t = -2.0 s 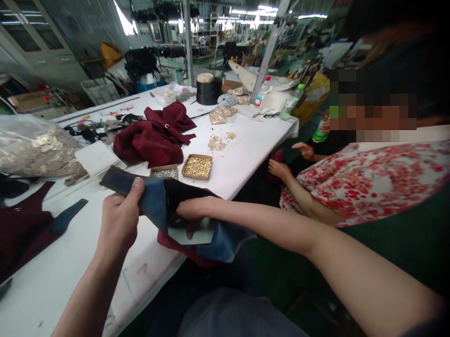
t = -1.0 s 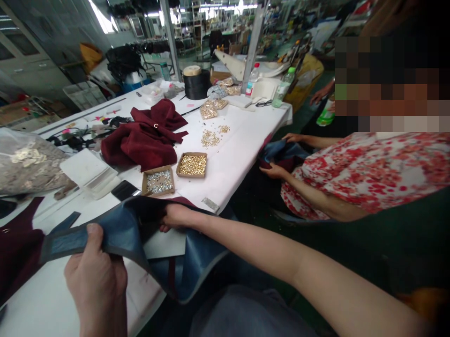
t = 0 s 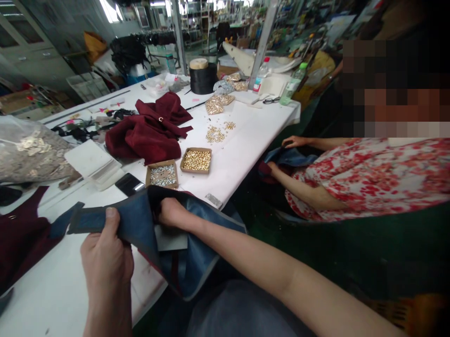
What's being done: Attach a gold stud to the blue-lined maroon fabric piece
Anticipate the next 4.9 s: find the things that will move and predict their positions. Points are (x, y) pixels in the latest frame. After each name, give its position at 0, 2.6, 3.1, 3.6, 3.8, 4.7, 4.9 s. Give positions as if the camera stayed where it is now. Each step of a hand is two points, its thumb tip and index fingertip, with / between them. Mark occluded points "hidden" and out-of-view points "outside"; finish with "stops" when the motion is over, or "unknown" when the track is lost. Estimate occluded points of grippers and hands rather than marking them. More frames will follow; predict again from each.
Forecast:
blue-lined maroon fabric piece: (169, 239) (179, 238) (179, 239) (175, 243) (176, 243) (181, 236) (182, 235)
left hand: (116, 207)/(119, 209) (146, 219)/(149, 196) (149, 216)/(149, 208) (147, 218)/(147, 208) (145, 224)/(145, 209) (139, 227)/(139, 214) (143, 223)/(137, 211)

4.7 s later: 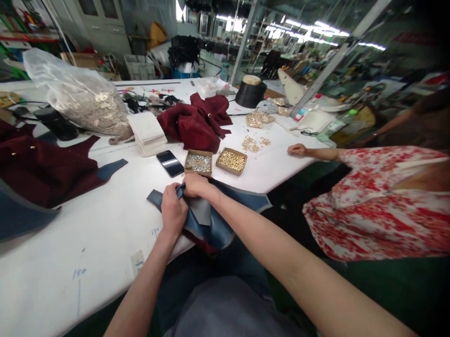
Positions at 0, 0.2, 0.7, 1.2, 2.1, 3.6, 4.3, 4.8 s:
blue-lined maroon fabric piece: (207, 218) (207, 218) (204, 215) (208, 216) (212, 218) (276, 224) (266, 238) (267, 238)
left hand: (177, 197)/(180, 186) (179, 194)/(177, 183) (172, 197)/(174, 193) (172, 199)/(175, 197) (212, 235)/(189, 201) (235, 234)/(255, 226) (245, 231)/(249, 238) (243, 214)/(241, 226)
right hand: (184, 191)/(185, 187) (186, 191)/(186, 186) (189, 190)/(188, 186) (182, 183)/(178, 182) (203, 205)/(193, 196) (284, 230)/(285, 199) (281, 211)/(268, 210) (272, 186)/(265, 168)

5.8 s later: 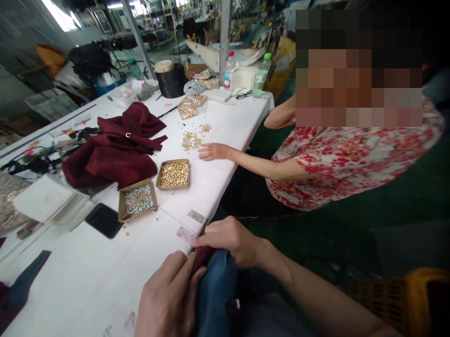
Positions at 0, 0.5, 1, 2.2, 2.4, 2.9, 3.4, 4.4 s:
blue-lined maroon fabric piece: (214, 286) (206, 264) (208, 256) outside outside outside outside outside
small gold stud: hidden hidden hidden (186, 282) (187, 290) (183, 303) (180, 312) (183, 297)
left hand: (198, 269)/(204, 255) (170, 180)/(172, 178) (180, 174)/(180, 178) (184, 285)/(186, 271) (185, 294)/(188, 291) (179, 305)/(186, 308) (177, 313)/(185, 314) (171, 314)/(188, 295)
right hand: (204, 260)/(194, 245) (213, 240)/(202, 239) (216, 244)/(205, 242) (206, 300)/(193, 287) (205, 309)/(194, 294) (201, 329)/(188, 311) (200, 334)/(189, 312) (201, 304)/(190, 298)

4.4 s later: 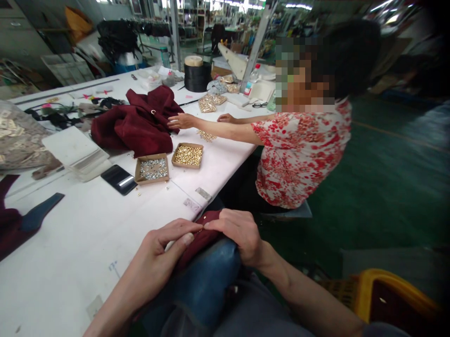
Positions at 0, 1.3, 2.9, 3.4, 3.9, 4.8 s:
blue-lined maroon fabric piece: (200, 267) (195, 240) hidden hidden (180, 223) (179, 229)
left hand: (196, 232)/(208, 226) (166, 215)/(143, 206) unknown
right hand: (216, 235)/(207, 231) (156, 190)/(155, 191) unknown

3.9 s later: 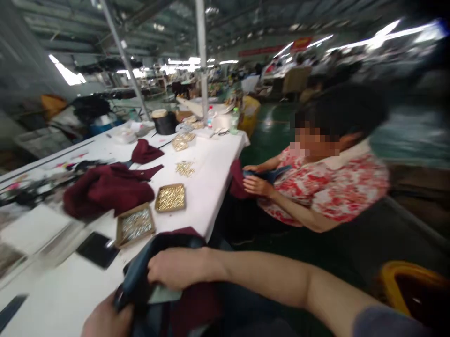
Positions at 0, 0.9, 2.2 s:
right hand: (163, 283)/(164, 291) (156, 284)/(159, 292) (145, 283)/(140, 287)

